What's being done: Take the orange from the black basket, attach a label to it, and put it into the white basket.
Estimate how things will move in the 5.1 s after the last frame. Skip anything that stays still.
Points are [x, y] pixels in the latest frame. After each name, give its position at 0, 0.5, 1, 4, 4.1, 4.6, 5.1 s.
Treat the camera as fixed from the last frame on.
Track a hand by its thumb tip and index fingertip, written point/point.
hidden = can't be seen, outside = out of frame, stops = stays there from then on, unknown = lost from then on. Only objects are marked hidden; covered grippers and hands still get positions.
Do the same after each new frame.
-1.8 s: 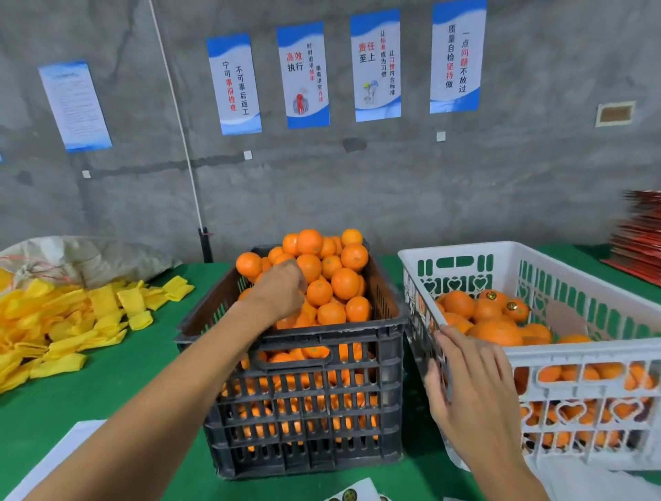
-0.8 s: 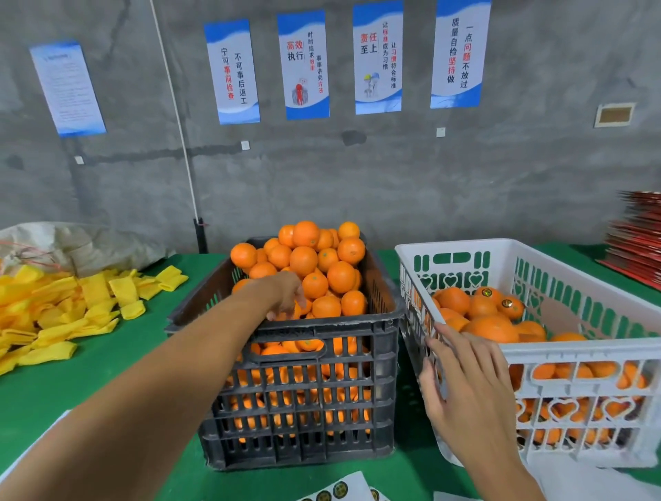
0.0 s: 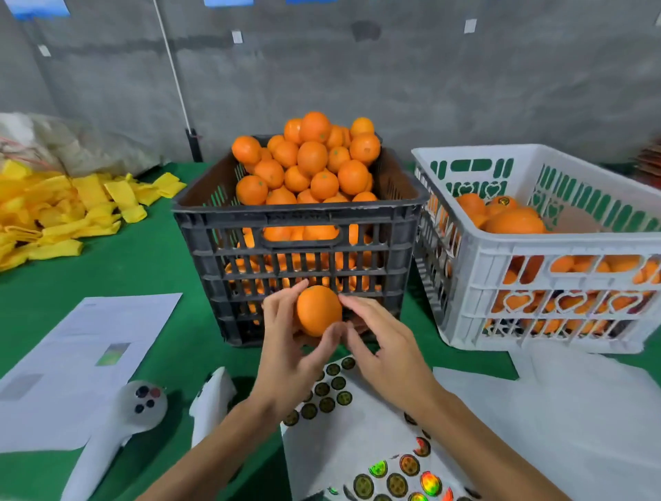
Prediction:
orange: [318, 310] [317, 341] [317, 342] hidden hidden hidden hidden
orange: hidden hidden hidden [347, 205] [347, 175] [340, 232] [296, 350]
white sheet of round stickers: [341, 429] [345, 430] [346, 437] hidden hidden [382, 349] [338, 420]
left hand: [339, 326]/[313, 283] [326, 341]/[314, 324] [325, 340]/[315, 326] [353, 223]/[354, 201] [356, 196]/[361, 166] [374, 250]/[354, 198] [317, 346]/[301, 341]
right hand: [344, 323]/[339, 293] [339, 392]/[340, 352] [340, 374]/[342, 369] [471, 192]/[476, 194] [488, 187]/[497, 185] [438, 188]/[437, 208] [335, 408]/[328, 367]

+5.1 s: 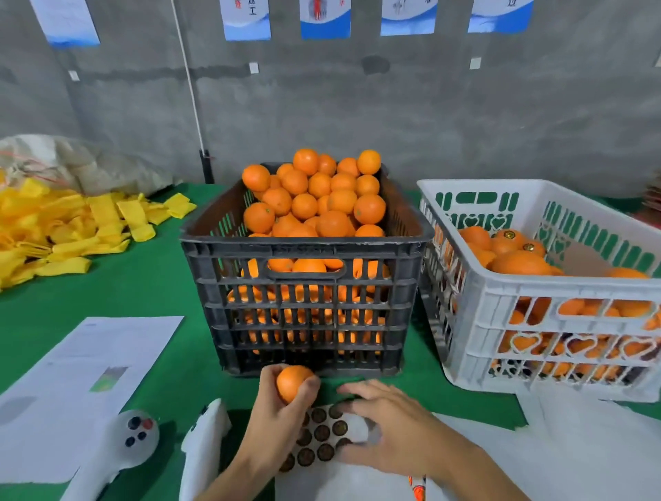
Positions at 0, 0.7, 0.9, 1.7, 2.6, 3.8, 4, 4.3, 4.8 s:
orange: [295, 383] [306, 393] [308, 393] [358, 307] hidden hidden hidden hidden hidden
orange: hidden hidden hidden hidden [304, 240] [313, 380] [311, 382] [315, 384] [316, 384]
white sheet of round stickers: [336, 465] [335, 484] [338, 484] [329, 464] [329, 464] [329, 464] [329, 464] [319, 469] [327, 494]
left hand: [317, 380]/[300, 374] [331, 391]/[308, 373] [334, 392]/[310, 372] [345, 328]/[351, 260] [295, 245]/[307, 221] [322, 378]/[309, 365] [311, 375]/[306, 364] [314, 379]/[308, 365] [316, 384]/[307, 364]
right hand: [333, 450]/[327, 403] [331, 449]/[325, 443] [337, 417]/[339, 428] [347, 342]/[381, 285] [462, 269]/[461, 257] [336, 433]/[334, 393] [335, 461]/[329, 420] [331, 438]/[333, 431] [323, 479]/[321, 436]

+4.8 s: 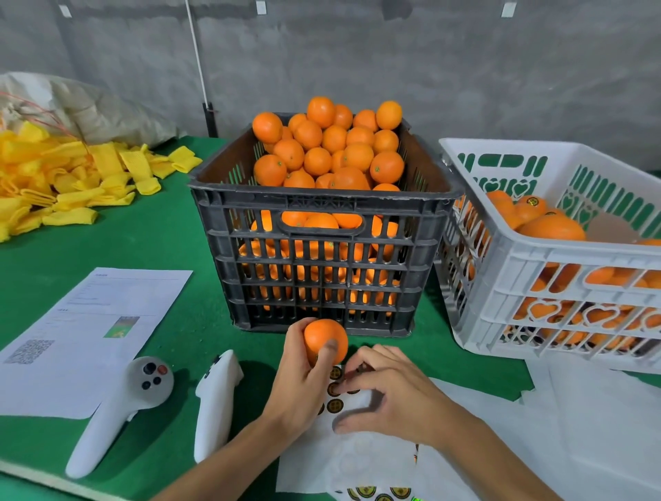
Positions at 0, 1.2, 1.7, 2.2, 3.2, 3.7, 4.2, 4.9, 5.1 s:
orange: [325, 341] [332, 328] [374, 279] [452, 264] [596, 237] stops
orange: hidden hidden hidden hidden hidden hidden [392, 187] [359, 291] [314, 334]
white sheet of round stickers: [346, 442] [366, 421] stops
round sticker label: [362, 369] [354, 321] [398, 267] hidden hidden hidden hidden hidden hidden
left hand: [328, 340]/[319, 321] [345, 324]/[333, 303] [399, 258]/[387, 248] [486, 113]/[486, 107] [369, 209]/[398, 182] [375, 208]/[386, 188] [392, 210]/[390, 164] [392, 316]/[364, 255] [333, 331]/[314, 313]
right hand: [334, 427]/[331, 389] [366, 331]/[353, 320] [375, 308]/[406, 256] [531, 197]/[547, 167] [502, 208]/[493, 214] [508, 202]/[495, 217] [510, 199]/[497, 217] [385, 287]/[379, 266] [360, 344]/[353, 333]

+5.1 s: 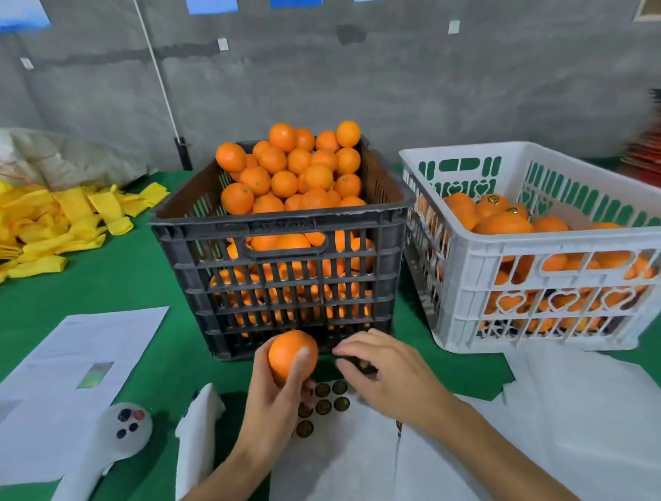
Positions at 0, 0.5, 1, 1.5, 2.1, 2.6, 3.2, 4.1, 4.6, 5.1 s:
orange: [292, 355] [298, 361] [306, 363] [317, 371] [418, 199] [488, 188] stops
orange: hidden hidden hidden hidden hidden hidden hidden [340, 202] [334, 338] [301, 344]
white sheet of round stickers: [336, 446] [330, 431] [334, 430] [350, 399] [350, 399] [350, 399] [350, 399] [350, 399] [350, 399] [323, 432]
round sticker label: hidden hidden [344, 381] [339, 355] hidden hidden [493, 184] stops
left hand: [308, 350]/[291, 334] [303, 355]/[292, 340] [317, 362]/[300, 340] [338, 383]/[310, 334] [404, 223]/[425, 136] [372, 149]/[363, 129] [279, 224]/[279, 191] [350, 208]/[328, 194] [357, 357]/[342, 305] [324, 353]/[296, 318]
right hand: [339, 359]/[332, 349] [325, 422]/[324, 398] [336, 370]/[336, 378] [339, 344]/[334, 361] [419, 212]/[482, 163] [450, 212]/[461, 194] [441, 214]/[446, 234] [361, 232]/[370, 191] [352, 316]/[343, 312] [324, 403]/[330, 369]

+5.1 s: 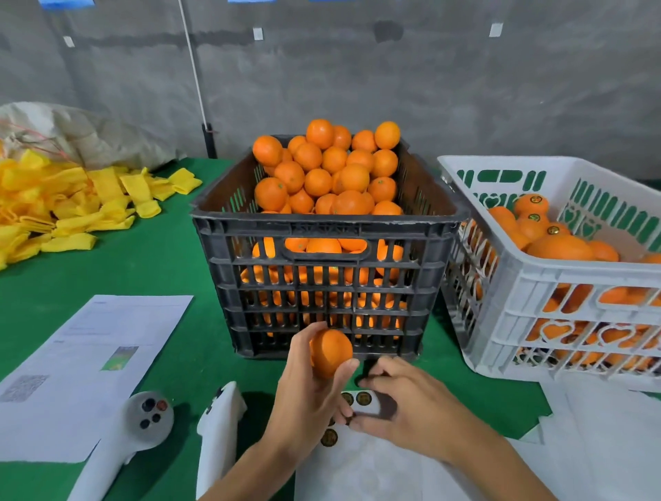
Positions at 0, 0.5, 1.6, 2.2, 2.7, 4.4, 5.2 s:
orange: [330, 352] [333, 363] [333, 361] [331, 363] [338, 366] [568, 232] [568, 232]
white sheet of round stickers: [358, 455] [363, 467] [367, 471] [376, 475] [386, 445] stops
round sticker label: [364, 398] [364, 398] [366, 403] [369, 411] [380, 358] hidden hidden
left hand: [355, 365]/[327, 324] [354, 370]/[332, 337] [355, 369]/[329, 335] [357, 370]/[332, 336] [366, 380]/[340, 339] unknown
right hand: [350, 416]/[354, 379] [351, 407]/[357, 395] [351, 423]/[354, 400] [355, 408]/[368, 413] [385, 356]/[390, 377] [478, 193]/[462, 178] [426, 205]/[426, 238]

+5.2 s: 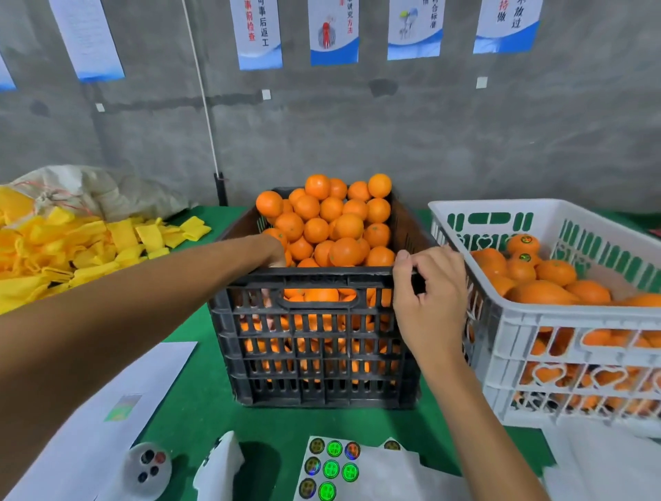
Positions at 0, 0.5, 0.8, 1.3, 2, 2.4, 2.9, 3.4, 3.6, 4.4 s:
orange: hidden [309, 265] [340, 217] [335, 400] [328, 410] [329, 411] stops
white sheet of round stickers: [353, 472] [353, 472] [353, 472] [353, 472] outside outside outside stops
round sticker label: hidden hidden hidden hidden hidden [349, 444] [347, 448] [341, 445] [344, 446] [359, 424]
right hand: [408, 256]/[409, 286] [411, 253]/[411, 279] [378, 244]/[384, 225] [366, 391]/[356, 385] [339, 480]/[339, 463] [341, 475]/[345, 425] [348, 443]/[351, 445] [340, 461]/[341, 447] [344, 453]/[346, 449] [361, 416]/[362, 435]

